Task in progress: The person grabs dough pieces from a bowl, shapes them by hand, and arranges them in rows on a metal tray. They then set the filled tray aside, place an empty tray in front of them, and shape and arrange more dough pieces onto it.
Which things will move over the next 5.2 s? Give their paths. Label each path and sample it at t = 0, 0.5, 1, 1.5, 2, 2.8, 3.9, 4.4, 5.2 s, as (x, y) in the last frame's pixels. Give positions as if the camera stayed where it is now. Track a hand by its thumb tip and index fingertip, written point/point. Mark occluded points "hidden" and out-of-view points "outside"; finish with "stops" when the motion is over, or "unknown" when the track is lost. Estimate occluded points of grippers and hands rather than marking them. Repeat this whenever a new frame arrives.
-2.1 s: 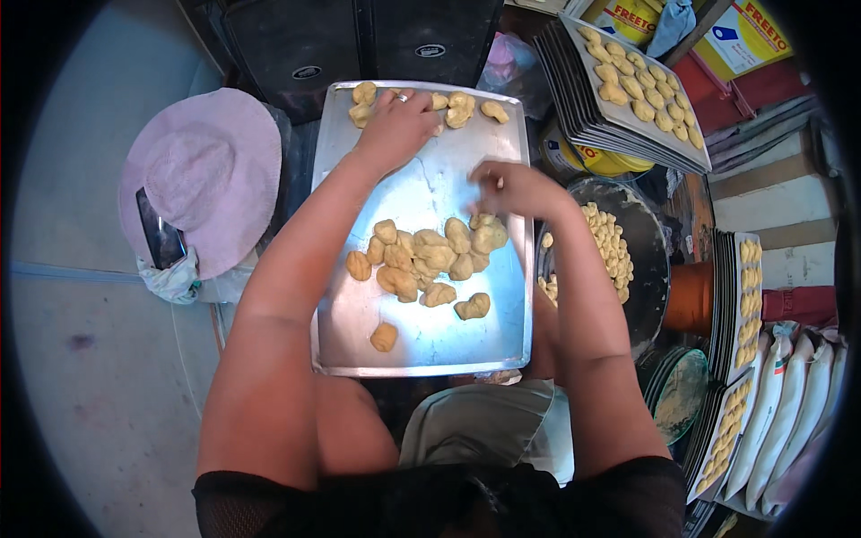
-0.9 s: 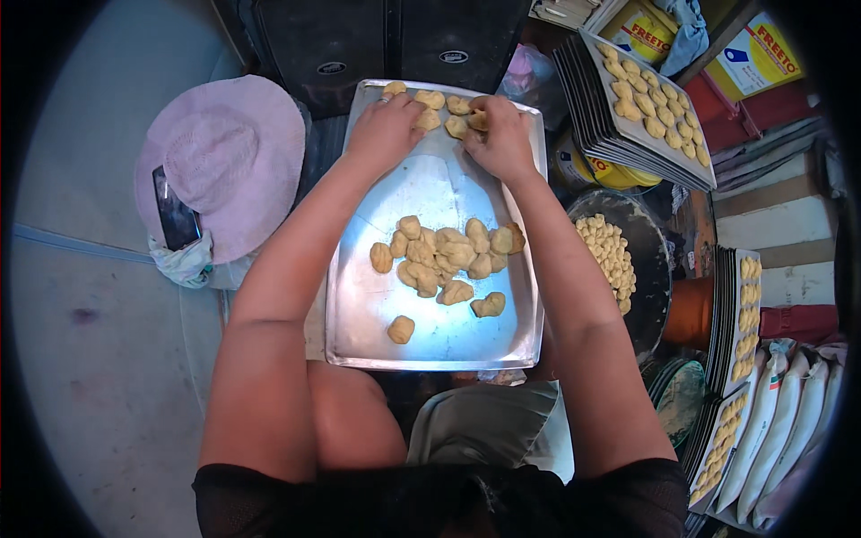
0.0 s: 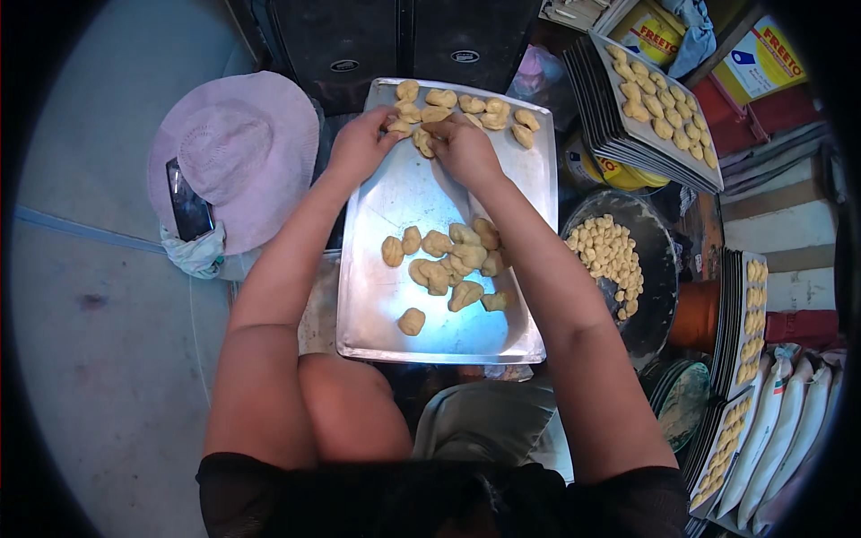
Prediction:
oval dough piece: (393, 252) (393, 252) (393, 252) (393, 252) (405, 254) hidden (395, 154) stops
small dough piece: (412, 239) (460, 143) (480, 142) (466, 139) (453, 137) stops
lumpy dough piece: (436, 243) (446, 220) (480, 167) (489, 145) (482, 142) stops
oblong dough piece: (464, 235) (464, 235) (464, 235) (464, 235) (464, 235) (464, 235) (464, 235) (464, 235) (436, 181)
large dough piece: (486, 233) (486, 233) (486, 233) (486, 233) (486, 233) (486, 233) (486, 233) (512, 233) (416, 182)
lumpy dough piece: (429, 274) (429, 274) (429, 274) (429, 274) (429, 274) (433, 151) hidden (425, 151) (425, 151)
oval dough piece: (470, 254) (470, 254) (470, 254) (470, 254) (455, 252) (469, 158) (488, 172) (483, 165) (483, 165)
tapered dough piece: hidden hidden hidden hidden hidden (423, 259) (423, 259) (424, 254) (384, 175)
left hand: (401, 135)/(394, 120) (421, 145)/(423, 128) (449, 147)/(458, 134) (483, 152)/(484, 137) (391, 267)/(399, 252) (416, 168)/(428, 151) (478, 179)/(478, 167) (419, 264)/(417, 254) (381, 183)/(383, 163)
right hand: (425, 149)/(430, 133) (454, 162)/(458, 146) (475, 157)/(485, 137) (502, 156)/(522, 142) (438, 273)/(434, 246) (453, 175)/(468, 148) (506, 193)/(512, 184) (484, 242)/(487, 227) (432, 192)/(434, 171)

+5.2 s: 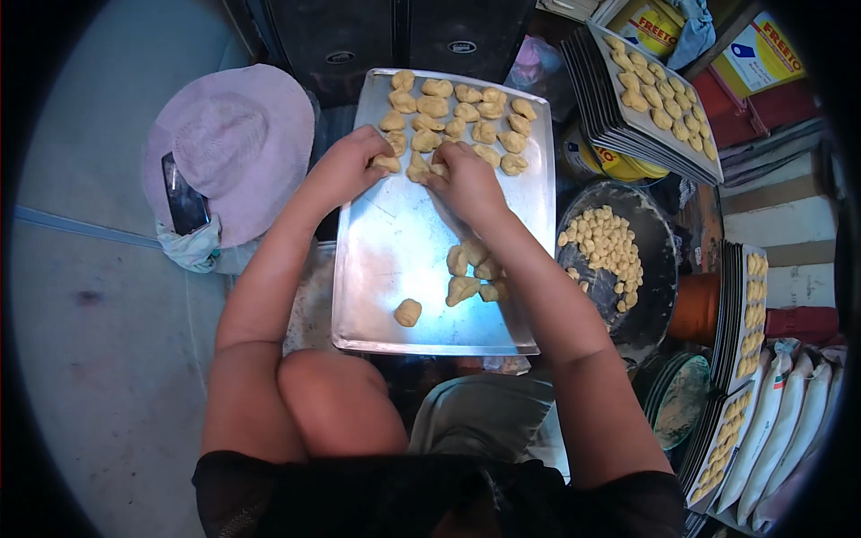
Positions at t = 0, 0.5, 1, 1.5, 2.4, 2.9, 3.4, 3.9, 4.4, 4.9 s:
squarish dough piece: (408, 312) (408, 312) (408, 312) (408, 312) (400, 196) hidden hidden hidden hidden hidden
triangular dough piece: (461, 289) (461, 289) (461, 289) (461, 289) (414, 236) (438, 201) (448, 200) (457, 198) (461, 196) (454, 197)
round dough piece: (487, 268) (487, 268) (487, 268) (487, 268) (434, 233) (457, 197) (487, 182) stops
round dough piece: (457, 260) (458, 260) (496, 219) (510, 186) (510, 186) (510, 186) (510, 185) (519, 188) stops
left hand: (383, 172)/(386, 152) (426, 185)/(429, 166) (479, 196)/(493, 186) (478, 189)/(476, 174) (389, 206)/(404, 192) (427, 205)/(437, 186) (464, 205)/(476, 179) (442, 216)/(453, 191) (453, 207)/(452, 178) (435, 205)/(441, 181)
right hand: (434, 181)/(436, 160) (463, 276)/(445, 247) (494, 234)/(494, 212) (487, 300)/(482, 263) (421, 259)/(422, 230) (461, 213)/(461, 188) (511, 196)/(506, 166) (518, 153)/(509, 135) (518, 127)/(512, 110) (495, 161)/(489, 146)

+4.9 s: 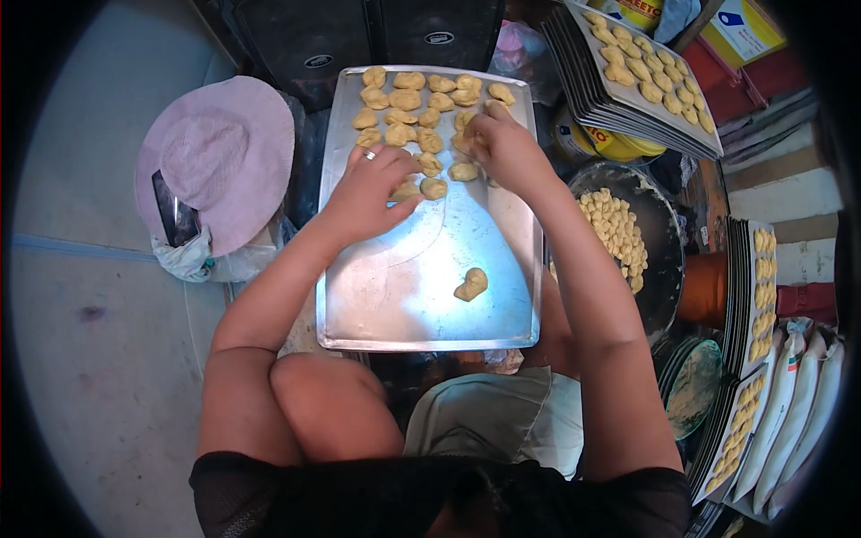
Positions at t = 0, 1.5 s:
bent dough piece: (471, 284) (493, 202)
triangular dough piece: (433, 188) (469, 198)
left hand: (414, 198)/(418, 174) (453, 208)/(465, 194)
right hand: (475, 148)/(468, 134) (503, 206)/(507, 195)

